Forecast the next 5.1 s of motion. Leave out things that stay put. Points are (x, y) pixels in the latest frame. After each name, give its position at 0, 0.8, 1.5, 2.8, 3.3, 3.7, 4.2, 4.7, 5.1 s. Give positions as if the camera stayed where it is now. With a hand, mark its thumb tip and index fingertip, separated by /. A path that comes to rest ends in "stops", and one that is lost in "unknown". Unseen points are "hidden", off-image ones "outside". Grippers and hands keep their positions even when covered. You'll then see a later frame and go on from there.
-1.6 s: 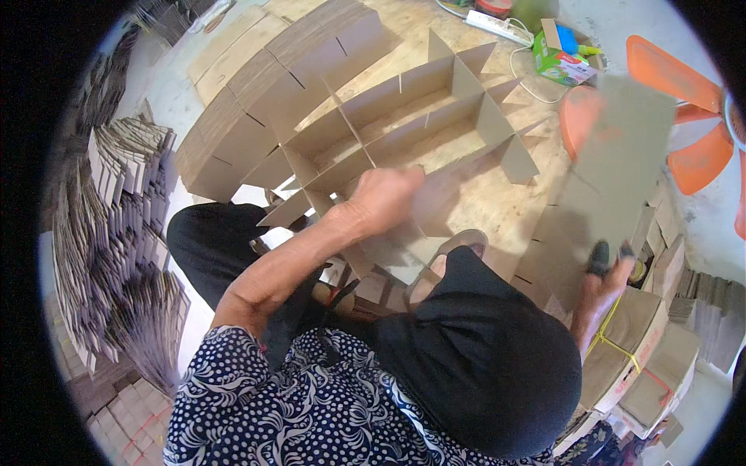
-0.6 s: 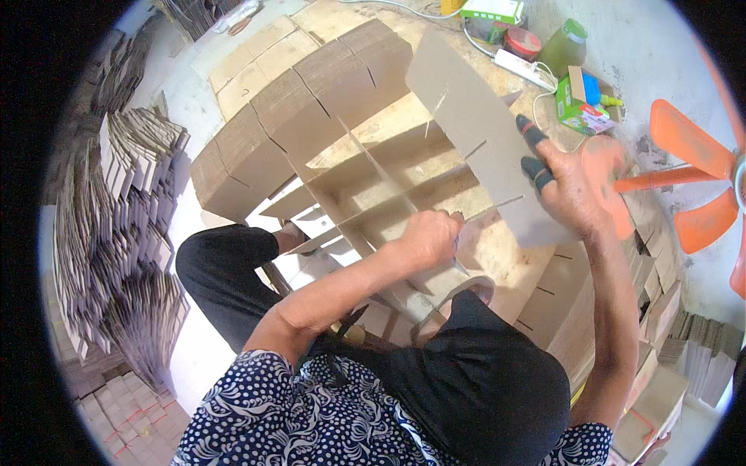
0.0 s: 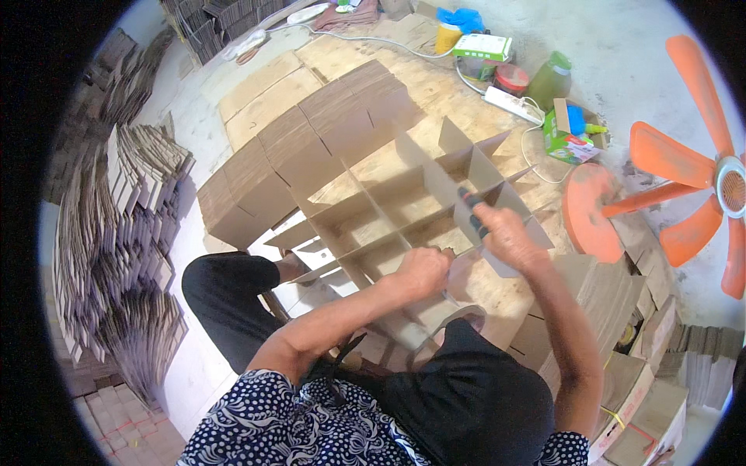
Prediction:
cardboard divider grid: (402, 221) (433, 273) (157, 228) hidden hidden hidden hidden hidden hidden
short slotted cardboard strip: hidden hidden hidden (427, 84) (418, 94) (450, 113) (455, 154) (458, 143) (432, 126)
long slotted cardboard strip: hidden hidden hidden (338, 145) (338, 188) (367, 205) (384, 216) stops
long slotted cardboard strip: hidden hidden hidden hidden hidden hidden hidden (336, 147) (352, 181)
left hand: (441, 274)/(440, 266) (384, 273)/(389, 268) (155, 256)/(144, 253) (340, 130)/(336, 123) (383, 159)/(384, 155) (416, 183)/(424, 173) (400, 158)/(395, 134) (340, 134)/(332, 126) (383, 161)/(382, 155)
right hand: (487, 230)/(476, 215) (467, 306)/(471, 300) (572, 345)/(580, 340) (454, 141)/(467, 108) (444, 169)/(451, 117) (469, 202)/(478, 154) (478, 188)/(487, 167) (475, 191)/(476, 150) (463, 193)/(459, 152)

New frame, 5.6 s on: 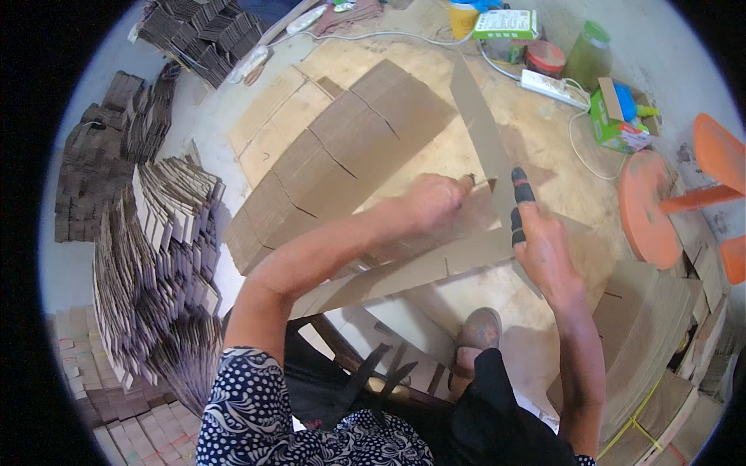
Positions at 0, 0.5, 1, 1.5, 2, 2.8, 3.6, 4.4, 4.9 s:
short slotted cardboard strip: (490, 157) (490, 189) (496, 186) (510, 190) (482, 178) (573, 178) stops
long slotted cardboard strip: (425, 268) (417, 273) (424, 278) (455, 302) (447, 300) (480, 280) (471, 301) (459, 315) (444, 324)
long slotted cardboard strip: (402, 233) (405, 232) (406, 242) (433, 275) (426, 266) (377, 342) stops
long slotted cardboard strip: hidden (360, 171) (359, 180) (399, 226) (407, 206) (415, 205) stops
short slotted cardboard strip: hidden hidden hidden hidden hidden (596, 353) (639, 395) (544, 219) (441, 279)
left hand: (457, 207)/(462, 191) (379, 153)/(367, 126) (361, 173)/(359, 165) (404, 205)/(415, 194) (433, 185)/(449, 173) (377, 340)/(376, 306) (407, 323)/(414, 315) (417, 321)/(422, 312) (417, 318)/(423, 309)
right hand: (525, 233)/(521, 181) (513, 229)/(508, 191) (519, 227)/(519, 175) (537, 236)/(528, 185) (514, 225)/(501, 192) (613, 329)/(624, 306) (610, 395)/(629, 384) (588, 264)/(583, 245) (523, 334)/(521, 294)

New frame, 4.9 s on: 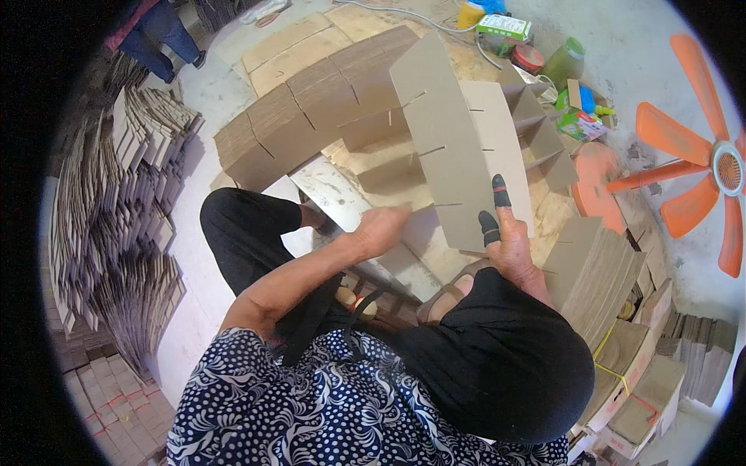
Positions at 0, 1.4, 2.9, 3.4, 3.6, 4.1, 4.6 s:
long slotted cardboard strip: (422, 224) (415, 221) (415, 221) (451, 208) (459, 209) (438, 224) (447, 221)
long slotted cardboard strip: (379, 128) (377, 139) (408, 131) (403, 150) stops
short slotted cardboard strip: (445, 142) (415, 136) (410, 167) (368, 177) stops
short slotted cardboard strip: (495, 146) (495, 146) (495, 146) (488, 168) (541, 155) (458, 135) (434, 143)
left hand: (393, 225)/(399, 216) (363, 126)/(361, 109) (356, 142)/(359, 134) (436, 210)/(440, 198) (417, 219)/(420, 210) (399, 232)/(402, 224) (418, 228)/(419, 220)
right hand: (493, 234)/(494, 191) (468, 230)/(461, 201) (445, 241)/(441, 229) (526, 210)/(530, 198) (555, 213)/(562, 199) (517, 197)/(511, 161) (495, 193)/(477, 166)

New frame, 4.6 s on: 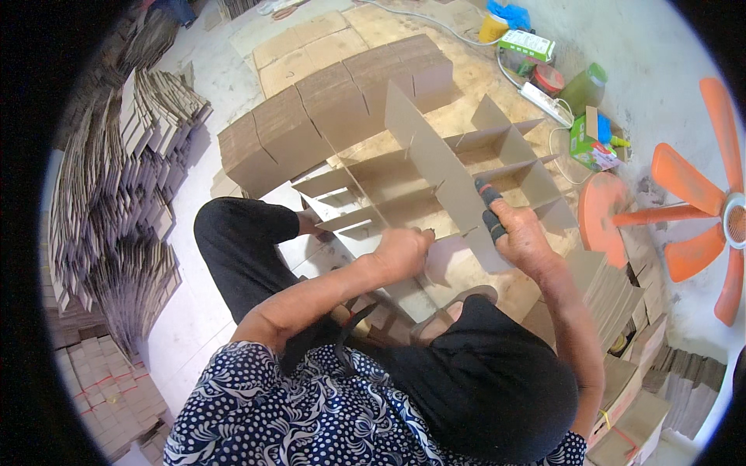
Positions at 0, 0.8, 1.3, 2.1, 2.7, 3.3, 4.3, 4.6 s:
short slotted cardboard strip: (522, 163) (522, 163) (522, 163) (522, 163) (522, 163) (542, 219) hidden hidden
long slotted cardboard strip: (449, 250) (490, 238) (475, 262) (469, 260) (465, 257) (449, 251) hidden hidden
long slotted cardboard strip: (385, 169) (385, 169) (385, 169) (385, 169) (385, 169) (418, 175) hidden hidden
short slotted cardboard strip: (443, 175) (399, 203) (399, 203) (399, 203) (399, 203) (413, 210) hidden hidden
short slotted cardboard strip: hidden (565, 306) (613, 273) (496, 182) (476, 188) (468, 204) hidden hidden
cardboard divider grid: hidden hidden hidden hidden hidden (442, 208) (170, 131) (195, 229)
left hand: (419, 252)/(420, 244) (446, 248)/(444, 232) (432, 258)/(435, 250) (441, 260)/(445, 252) (444, 259)/(447, 253) (364, 291)/(373, 274) (159, 161)/(152, 149) (184, 252)/(179, 241)
right hand: (500, 228)/(485, 199) (560, 309)/(576, 299) (596, 324)/(607, 320) (541, 216)/(529, 189) (511, 212)/(500, 192) (481, 205)/(481, 190) (562, 346)/(574, 341) (577, 364)/(588, 361)

